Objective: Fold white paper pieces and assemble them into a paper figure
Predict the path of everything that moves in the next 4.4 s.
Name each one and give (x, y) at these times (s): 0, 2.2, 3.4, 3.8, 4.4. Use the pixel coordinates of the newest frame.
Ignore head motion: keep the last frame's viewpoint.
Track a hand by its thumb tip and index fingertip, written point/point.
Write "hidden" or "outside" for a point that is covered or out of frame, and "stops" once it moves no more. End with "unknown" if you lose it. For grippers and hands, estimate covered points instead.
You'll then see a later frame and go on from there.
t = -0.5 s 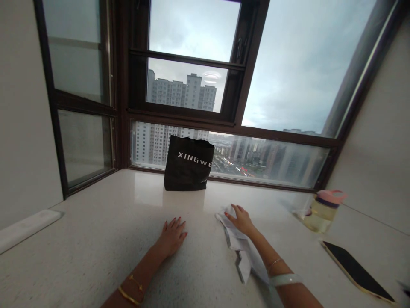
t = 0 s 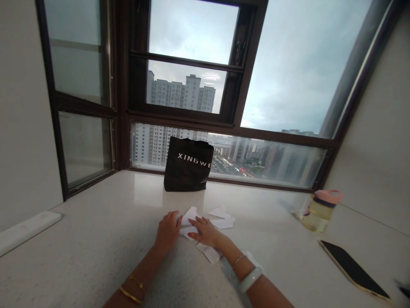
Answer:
pile of folded white paper pieces: (206, 231) (192, 218) (198, 233) (196, 232) (199, 239)
left hand: (180, 219)/(180, 215) (180, 214)/(180, 204) (183, 231)/(186, 221) unknown

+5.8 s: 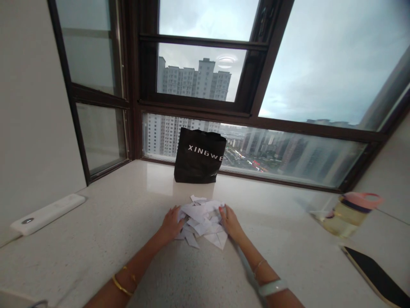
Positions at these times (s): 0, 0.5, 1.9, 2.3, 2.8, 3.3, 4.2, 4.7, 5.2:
pile of folded white paper pieces: (202, 222) (202, 223) (200, 229) (197, 228) (181, 224) (157, 219) (151, 219) (162, 216) (156, 219)

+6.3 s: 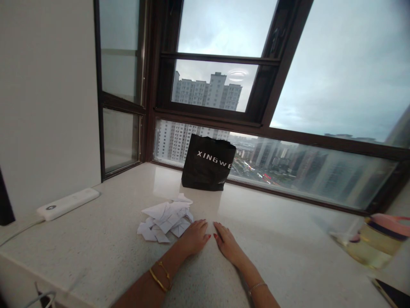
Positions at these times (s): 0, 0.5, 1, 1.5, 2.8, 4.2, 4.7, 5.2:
pile of folded white paper pieces: (166, 220) (166, 220) (166, 220) (166, 220) (166, 220) (197, 232) (195, 234) (197, 235)
left hand: (210, 236)/(209, 226) (209, 236)/(209, 226) (209, 236)/(210, 226) (209, 236)/(209, 226) (209, 236)/(210, 226) (201, 223)/(198, 213) (196, 213)/(197, 211) (195, 218)/(194, 199)
right hand: (216, 236)/(213, 225) (216, 236)/(213, 225) (217, 236)/(212, 225) (216, 236)/(212, 225) (217, 237)/(212, 225) (218, 226)/(218, 217) (215, 232)/(215, 218) (220, 226)/(215, 218)

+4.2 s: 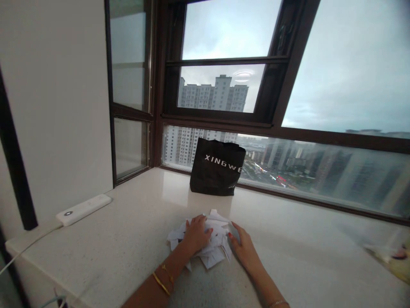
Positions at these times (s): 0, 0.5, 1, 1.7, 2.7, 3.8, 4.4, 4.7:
white folded paper heart: hidden (212, 229) (214, 229) (216, 220) (198, 199) stops
left hand: (209, 230)/(207, 219) (205, 220)/(206, 217) (204, 224)/(202, 205) (207, 214)/(206, 213) (198, 211)/(199, 210) (192, 205)/(195, 214) stops
right hand: (228, 234)/(227, 224) (226, 240)/(224, 225) (230, 234)/(224, 225) (226, 228)/(232, 216) (227, 239)/(224, 230) (228, 221)/(226, 224) (221, 223)/(224, 223) (225, 213)/(229, 218)

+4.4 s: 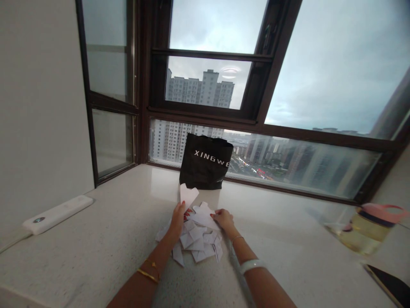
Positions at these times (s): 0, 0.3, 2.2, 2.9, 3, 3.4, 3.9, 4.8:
white folded paper heart: (188, 196) (188, 196) (211, 215) (216, 213) (214, 212) (214, 215) (185, 197) (188, 197)
left hand: (186, 202)/(188, 208) (186, 202)/(188, 208) (203, 210)/(207, 225) (209, 216)/(212, 229) (208, 215)/(210, 227) (212, 219)/(214, 227) (185, 197)/(190, 209) (187, 199)/(193, 210)
right hand: (212, 216)/(214, 216) (216, 207)/(219, 211) (224, 214)/(225, 219) (232, 211)/(232, 214) (233, 210)/(230, 210) (225, 213)/(222, 217) (223, 220)/(222, 216) (221, 225)/(219, 225)

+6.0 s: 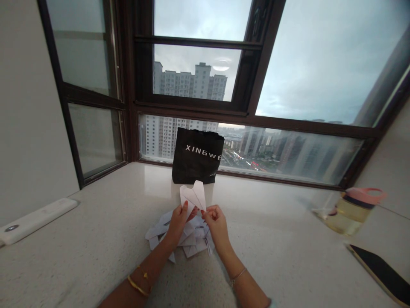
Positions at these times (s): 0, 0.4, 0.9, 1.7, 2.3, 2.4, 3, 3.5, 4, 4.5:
white folded paper heart: (189, 197) (193, 200) (192, 199) (202, 207) (204, 208) (204, 207) (203, 207) (193, 217) (199, 212) (202, 208)
left hand: (190, 201)/(193, 207) (193, 203)/(195, 210) (193, 203)/(196, 210) (197, 207)/(207, 212) (197, 208)/(206, 220) (197, 208)/(206, 221) (200, 208)/(204, 220) (190, 199)/(196, 203) (200, 206)/(205, 213) (204, 213)/(210, 230)
right hand: (204, 211)/(207, 213) (202, 218)/(197, 213) (195, 221)/(190, 212) (209, 207)/(217, 195) (207, 210)/(212, 200) (206, 210)/(211, 200) (211, 205)/(211, 211) (201, 210)/(204, 217) (207, 207)/(209, 215) (209, 205)/(212, 205)

